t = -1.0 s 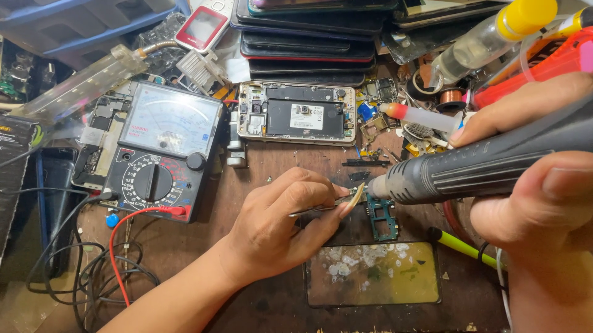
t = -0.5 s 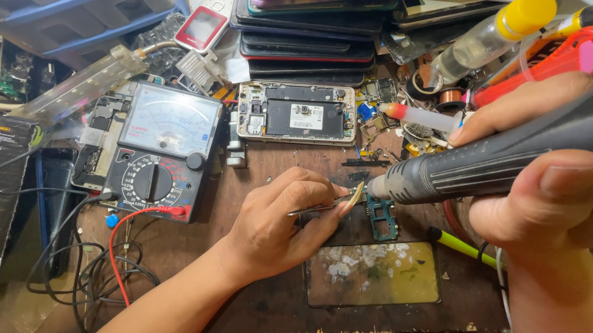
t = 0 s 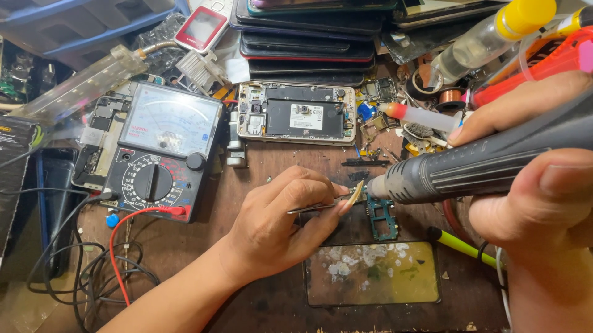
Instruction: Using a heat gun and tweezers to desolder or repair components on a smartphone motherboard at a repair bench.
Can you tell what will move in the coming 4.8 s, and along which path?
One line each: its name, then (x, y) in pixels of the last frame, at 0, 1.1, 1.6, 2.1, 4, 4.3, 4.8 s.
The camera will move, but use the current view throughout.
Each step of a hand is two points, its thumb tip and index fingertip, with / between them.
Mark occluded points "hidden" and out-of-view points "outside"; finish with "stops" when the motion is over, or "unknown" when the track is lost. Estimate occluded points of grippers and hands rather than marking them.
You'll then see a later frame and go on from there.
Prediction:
black hot air gun: (482, 165) (478, 169) (477, 168) (477, 169) (471, 170) (464, 175) (463, 180)
metal tweezers: (323, 205) (324, 205) (324, 205) (325, 205) (306, 201) (313, 207) (296, 206)
left hand: (344, 205)/(328, 202) (344, 205)/(329, 200) (344, 205)/(328, 202) (344, 205)/(329, 203) (324, 198)/(312, 194) (332, 205)/(323, 196) (327, 199)/(310, 200)
right hand: (546, 153)/(461, 149) (540, 156)/(456, 151) (538, 149)/(455, 150) (538, 154)/(455, 150) (505, 224)/(482, 135) (533, 160)/(480, 142) (521, 164)/(470, 147)

